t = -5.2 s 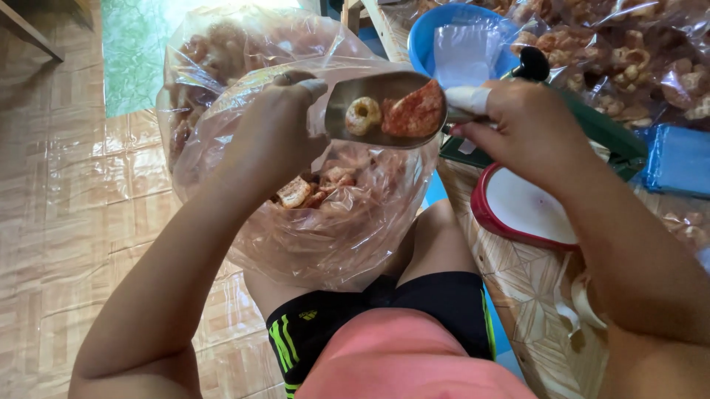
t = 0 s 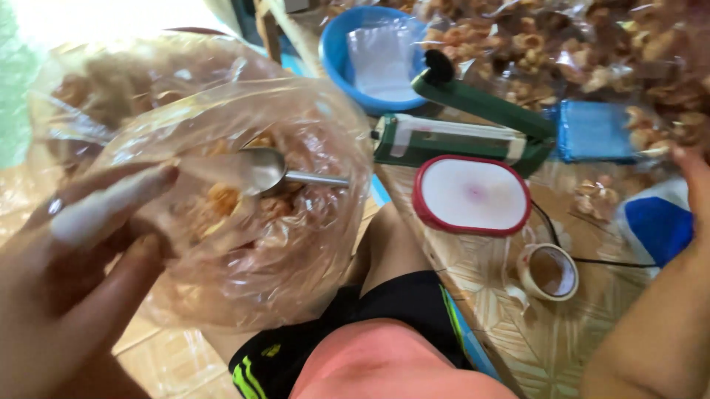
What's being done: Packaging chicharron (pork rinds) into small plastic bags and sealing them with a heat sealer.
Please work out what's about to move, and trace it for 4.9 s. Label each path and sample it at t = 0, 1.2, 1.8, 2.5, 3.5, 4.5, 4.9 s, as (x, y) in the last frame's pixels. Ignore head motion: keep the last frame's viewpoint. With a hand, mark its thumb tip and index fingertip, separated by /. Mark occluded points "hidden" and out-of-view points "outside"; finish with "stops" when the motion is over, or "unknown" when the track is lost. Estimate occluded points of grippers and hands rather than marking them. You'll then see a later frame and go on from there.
metal scoop: (268, 173) (260, 166) (251, 201) (318, 131) (314, 145) hidden hidden
small clear bag of pork rinds: (211, 205) (134, 198) (143, 194) (224, 180) (170, 188) (319, 171) (351, 140)
left hand: (162, 242)/(164, 172) (64, 228)/(82, 152) (89, 216)/(100, 144) (196, 190)/(206, 134) (112, 194)/(132, 142) (317, 102)/(297, 54) (341, 215)/(346, 156)

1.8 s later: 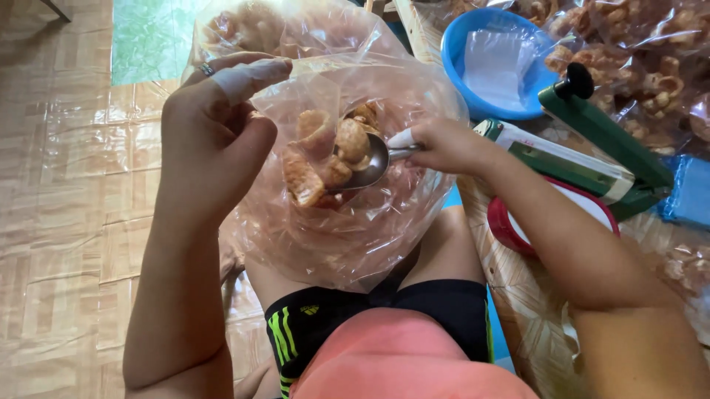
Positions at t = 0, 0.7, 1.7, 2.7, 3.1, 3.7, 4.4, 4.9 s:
metal scoop: (369, 158) (479, 105) (452, 121) hidden hidden hidden (350, 152) (350, 152)
small clear bag of pork rinds: (302, 122) (348, 133) (307, 127) (438, 149) (483, 126) (472, 147) (463, 114) (465, 125)
left hand: (256, 128)/(287, 68) (324, 135)/(347, 87) (264, 117)/(292, 77) (470, 81)/(465, 31) (450, 194)/(470, 141) (440, 191)/(460, 121) (426, 153)/(423, 132) (424, 155)/(409, 101)
right hand: (410, 163)/(392, 156) (519, 136)/(505, 103) (488, 155)/(475, 121) (473, 109)/(483, 98) (549, 92)/(596, 15) (503, 154)/(483, 68) (539, 111)/(547, 35) (536, 140)/(545, 47)

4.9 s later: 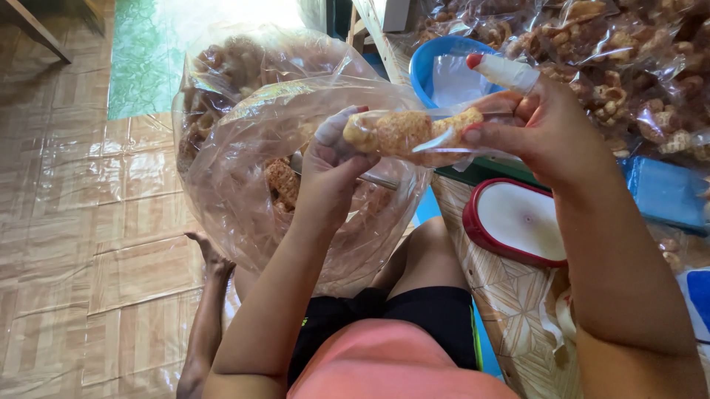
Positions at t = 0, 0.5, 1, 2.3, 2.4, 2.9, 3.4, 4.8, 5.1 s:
small clear bag of pork rinds: (410, 132) (412, 140) (448, 159) (433, 164) (438, 160) (428, 167) (401, 162) (417, 183) (419, 158)
left hand: (379, 159)/(363, 114) (378, 160)/(354, 99) (389, 172)/(406, 133) (420, 160)/(425, 141) (420, 177)/(428, 139) (413, 190)/(426, 128) (409, 181)/(407, 126) (410, 154)/(409, 125) (400, 124)/(392, 98)
right hand: (467, 140)/(469, 65) (463, 148)/(463, 109) (478, 148)/(470, 90) (466, 147)/(456, 68) (467, 143)/(462, 63) (443, 158)/(439, 93) (406, 152)/(409, 113) (431, 134)/(433, 73) (416, 196)/(429, 115)

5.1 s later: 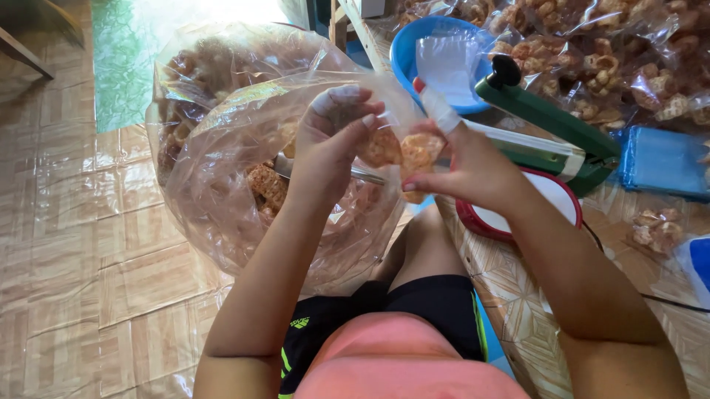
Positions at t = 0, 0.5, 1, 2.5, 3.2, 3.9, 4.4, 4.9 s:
small clear bag of pork rinds: (402, 153) (413, 125) (420, 158) (393, 192) (398, 190) (384, 170) (239, 171) (206, 190)
left hand: (378, 120)/(367, 93) (413, 187)/(404, 129) (376, 193)/(391, 145) (399, 163)/(404, 141) (384, 159)/(387, 120) (380, 182)/(383, 103) (259, 170)/(208, 126) (243, 196)/(170, 153)
right hand: (402, 193)/(409, 106) (409, 168)/(461, 90) (475, 147)/(468, 61) (433, 180)/(423, 85) (411, 128)/(402, 31) (402, 103)/(414, 75) (359, 172)/(352, 136) (329, 206)/(301, 183)

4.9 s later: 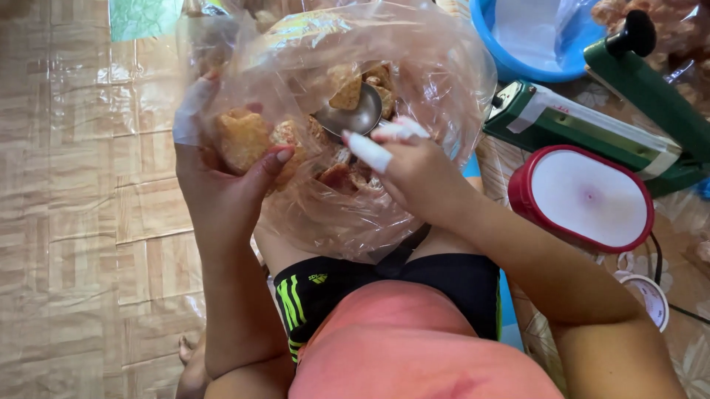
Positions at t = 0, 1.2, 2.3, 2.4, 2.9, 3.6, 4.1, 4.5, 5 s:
small clear bag of pork rinds: (251, 135) (454, 116) (576, 120) (584, 130) (630, 174) (637, 177) (614, 147) (561, 122) (597, 155)
green heat sealer: (610, 124) (610, 124) (610, 124) (610, 124) (610, 124) (610, 124) (610, 124) (676, 104) (644, 103)
left hand: (292, 149)/(211, 82) (448, 145)/(429, 62) (575, 155)/(570, 67) (601, 166)/(599, 75) (646, 190)/(654, 120) (676, 155)/outside (566, 93)/(577, 60) (488, 78)/(486, 54) (553, 80)/(569, 59)
right hand: (376, 168)/(350, 138) (590, 52)/(603, 45) (637, 112)/(636, 74) (691, 139)/outside (683, 186)/outside outside (680, 100)/(696, 94) (578, 34)/(543, 16) (626, 81)/(622, 70)

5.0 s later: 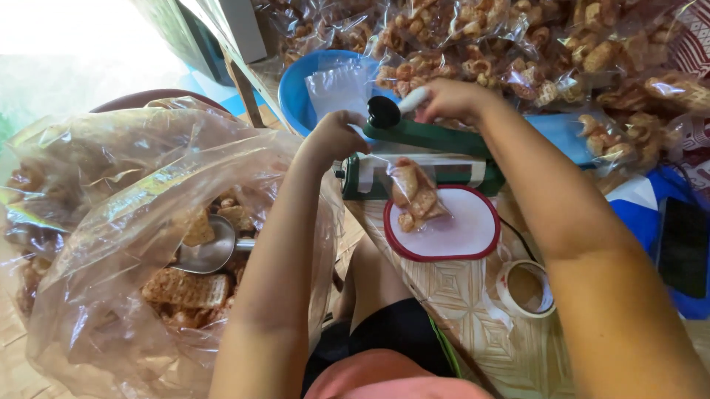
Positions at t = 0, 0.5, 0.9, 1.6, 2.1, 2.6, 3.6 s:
left hand: (365, 152)/(368, 133) (389, 149)/(405, 143) (384, 149)/(401, 138) (406, 77)/(392, 95) (403, 75)/(392, 94) (404, 72)/(392, 91) (417, 189)/(392, 172)
right hand: (423, 126)/(416, 120) (427, 152)/(412, 139) (425, 144)/(412, 132) (424, 132)/(418, 129) (425, 131)/(425, 137) (426, 130)/(426, 136) (470, 138)/(478, 137)

